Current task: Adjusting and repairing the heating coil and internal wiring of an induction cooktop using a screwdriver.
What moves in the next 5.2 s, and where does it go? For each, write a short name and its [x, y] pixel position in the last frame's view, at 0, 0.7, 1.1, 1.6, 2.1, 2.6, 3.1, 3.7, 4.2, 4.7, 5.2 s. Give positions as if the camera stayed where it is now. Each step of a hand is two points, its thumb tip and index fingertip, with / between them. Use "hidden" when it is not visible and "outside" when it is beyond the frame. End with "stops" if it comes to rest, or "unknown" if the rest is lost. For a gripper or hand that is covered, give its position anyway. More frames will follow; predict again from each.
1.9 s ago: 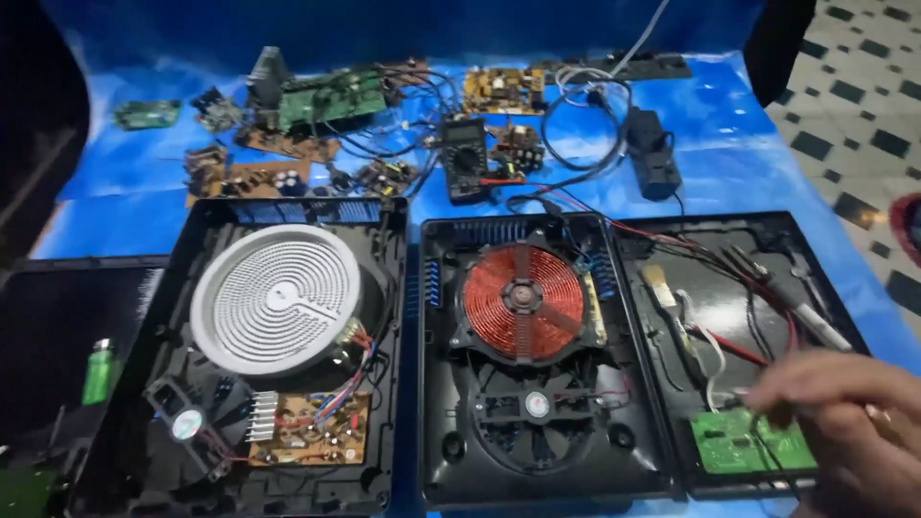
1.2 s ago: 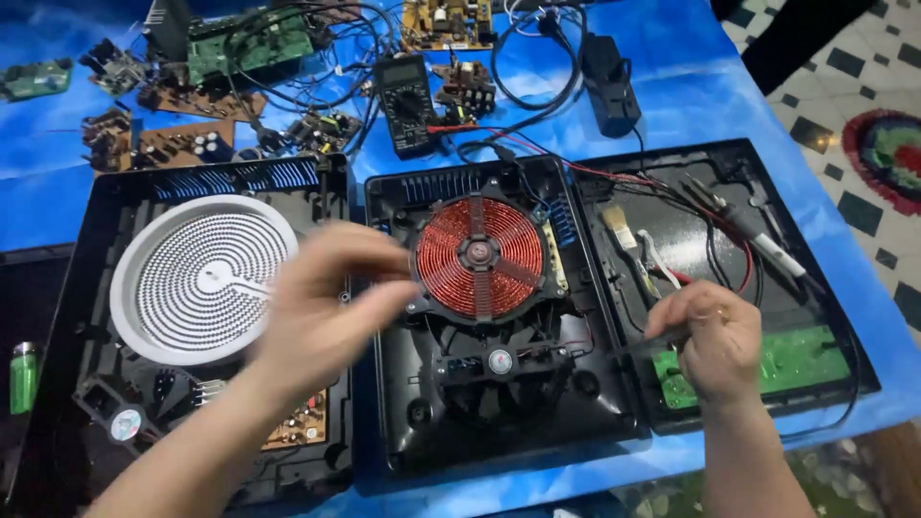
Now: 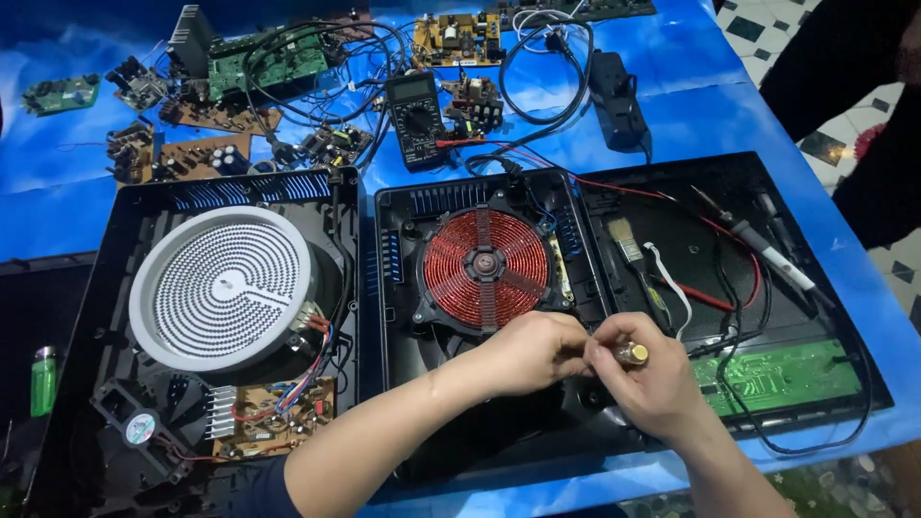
clear screwdriver with brass cap: [619, 351] [612, 339] [597, 351] [608, 344] [613, 343] [624, 325] hidden hidden hidden hidden hidden
left hand: [588, 374]/[593, 360] [587, 366]/[583, 354] [590, 367]/[592, 357] [594, 364]/[586, 352] [592, 365]/[590, 344] [603, 355]/[596, 339] [609, 374]/[614, 357] [609, 350]/[582, 349] [610, 381]/[617, 358] [596, 374]/[596, 363] [603, 359]/[591, 347]
right hand: [595, 347]/[597, 341] [593, 348]/[592, 333] [590, 356]/[583, 335] [595, 341]/[602, 318] [591, 349]/[592, 331] [599, 325]/[623, 314] [613, 365]/[615, 360] [590, 344]/[651, 347] [614, 353]/[627, 358] [620, 356]/[621, 369] [597, 331]/[627, 341]

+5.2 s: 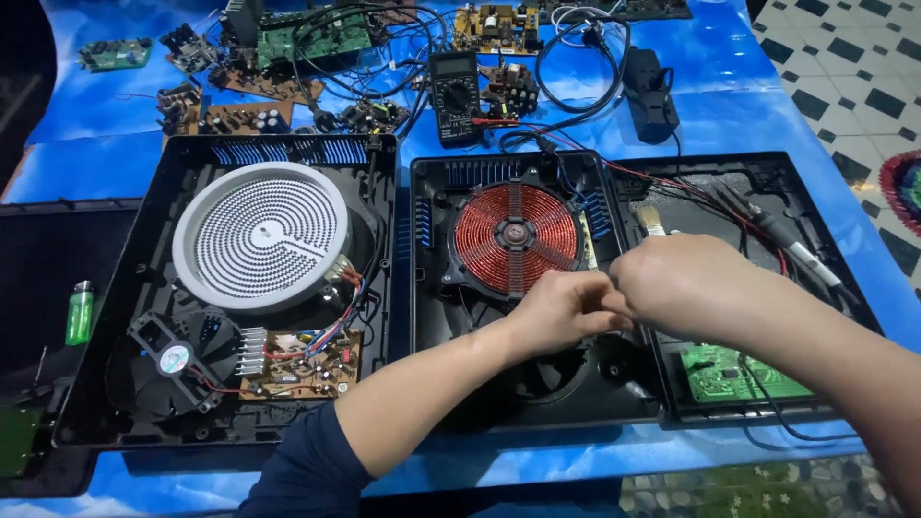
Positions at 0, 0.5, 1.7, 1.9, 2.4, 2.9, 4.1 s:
left hand: [625, 324]/[615, 312] [626, 339]/[635, 323] [621, 336]/[625, 304] [619, 332]/[612, 325] [633, 325]/[627, 312] [625, 321]/[618, 307] [612, 339]/[610, 327]
right hand: [622, 296]/[650, 307] [625, 320]/[627, 329] [621, 321]/[620, 327] [628, 317]/[603, 323] [650, 246]/[648, 254] [621, 248]/[620, 246] [632, 284]/[613, 282]

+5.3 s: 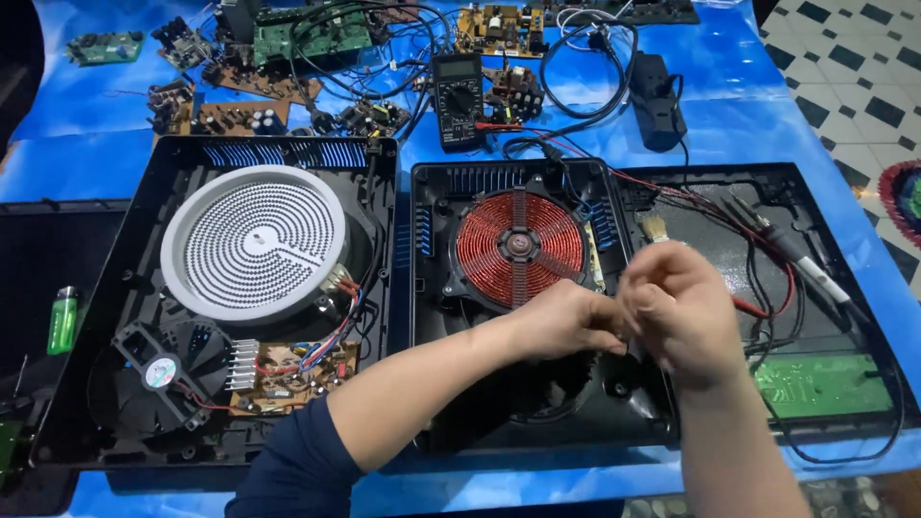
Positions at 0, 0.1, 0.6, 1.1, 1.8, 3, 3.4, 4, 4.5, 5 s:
clear screwdriver with brass cap: [635, 334] [639, 329] hidden hidden [641, 325] [639, 341] [637, 327] [651, 333] [655, 338] [800, 385]
left hand: [625, 353]/[622, 340] [626, 355]/[622, 340] [624, 357]/[616, 342] [623, 362]/[617, 342] [622, 362]/[615, 338] [600, 360]/[608, 348] [601, 361]/[606, 343] [627, 365]/[629, 341] [590, 362]/[597, 351] [659, 438]/[666, 421]
right hand: [643, 299]/[634, 292] [636, 291]/[644, 270] [651, 334]/[632, 336] [635, 323]/[620, 322] [624, 330]/[640, 323] [640, 357]/[621, 328] [620, 355]/[615, 320] [633, 344]/[627, 324] [645, 347]/[647, 329] [816, 370]/[826, 377]

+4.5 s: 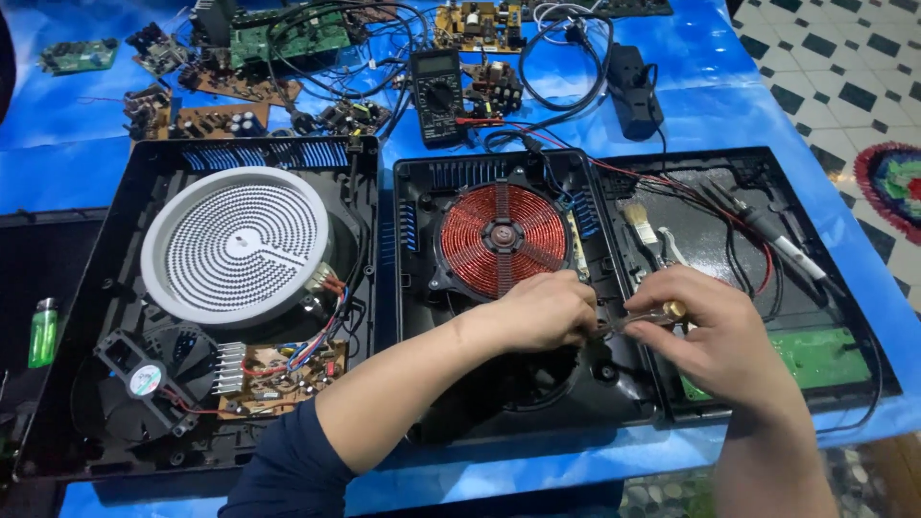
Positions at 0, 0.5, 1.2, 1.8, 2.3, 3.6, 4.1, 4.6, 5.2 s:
clear screwdriver with brass cap: [643, 318] [784, 357] [789, 361] [528, 319] [505, 316] [483, 312] [485, 302] [476, 324] [465, 318]
left hand: [582, 347]/[589, 336] [652, 417]/[659, 400] [597, 354]/[616, 327] [441, 327]/[451, 315] [476, 338]/[485, 319] [477, 337]/[475, 330] [481, 343]/[475, 335] [486, 339]/[483, 332] [478, 335]/[468, 329]
right hand: [634, 327]/[635, 310] [800, 342]/[809, 348] [811, 353]/[817, 354] [503, 336]/[505, 320] [477, 326]/[482, 322] [465, 329]/[465, 316] [472, 323]/[469, 317] [463, 281]/[468, 263] [435, 314]/[433, 296]

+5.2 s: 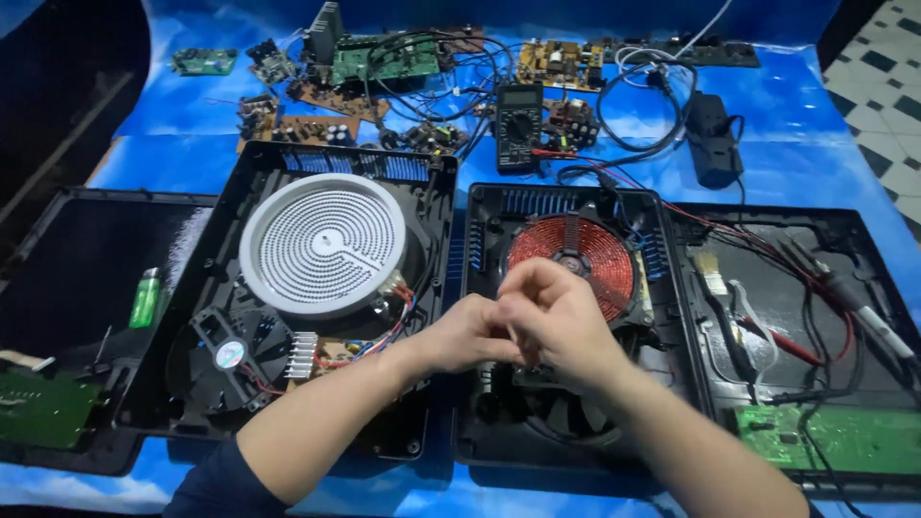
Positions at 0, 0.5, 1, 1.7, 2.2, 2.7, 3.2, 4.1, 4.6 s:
clear screwdriver with brass cap: [524, 345] hidden hidden hidden hidden hidden [527, 314] [528, 327] [529, 334]
left hand: [530, 363]/[520, 355] [516, 370]/[504, 364] [531, 371]/[527, 361] [538, 361]/[517, 355] [537, 361]/[522, 347] [541, 378]/[526, 359] [539, 354]/[523, 342] [533, 372]/[524, 350] [541, 358]/[530, 350]
right hand: [495, 337]/[495, 319] [504, 402]/[503, 391] [499, 298]/[500, 289] [492, 292]/[505, 271] [484, 349]/[474, 324] [498, 379]/[479, 343] [485, 290]/[492, 269] [476, 323]/[477, 316] [489, 300]/[482, 285]

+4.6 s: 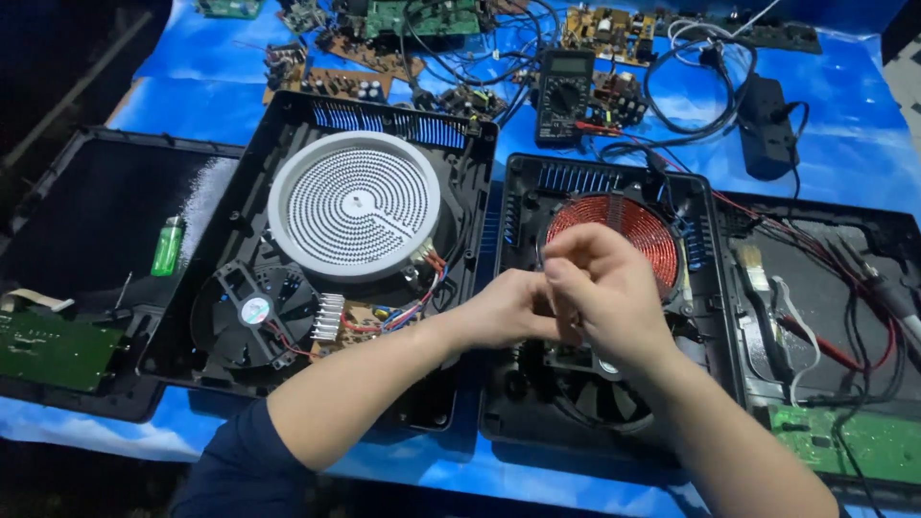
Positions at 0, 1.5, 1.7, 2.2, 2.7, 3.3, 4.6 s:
clear screwdriver with brass cap: [573, 317] hidden hidden hidden hidden hidden [649, 381]
left hand: [577, 342]/[565, 333] [572, 348]/[569, 332] [571, 354]/[568, 327] [581, 363]/[590, 334] [576, 355]/[577, 332] [570, 360]/[579, 335] [506, 392]/[513, 388]
right hand: [533, 278]/[525, 262] [577, 326]/[603, 318] [599, 318]/[613, 328] [591, 342]/[591, 338] [558, 341]/[564, 332] [568, 343]/[570, 324] [666, 394]/[654, 374]

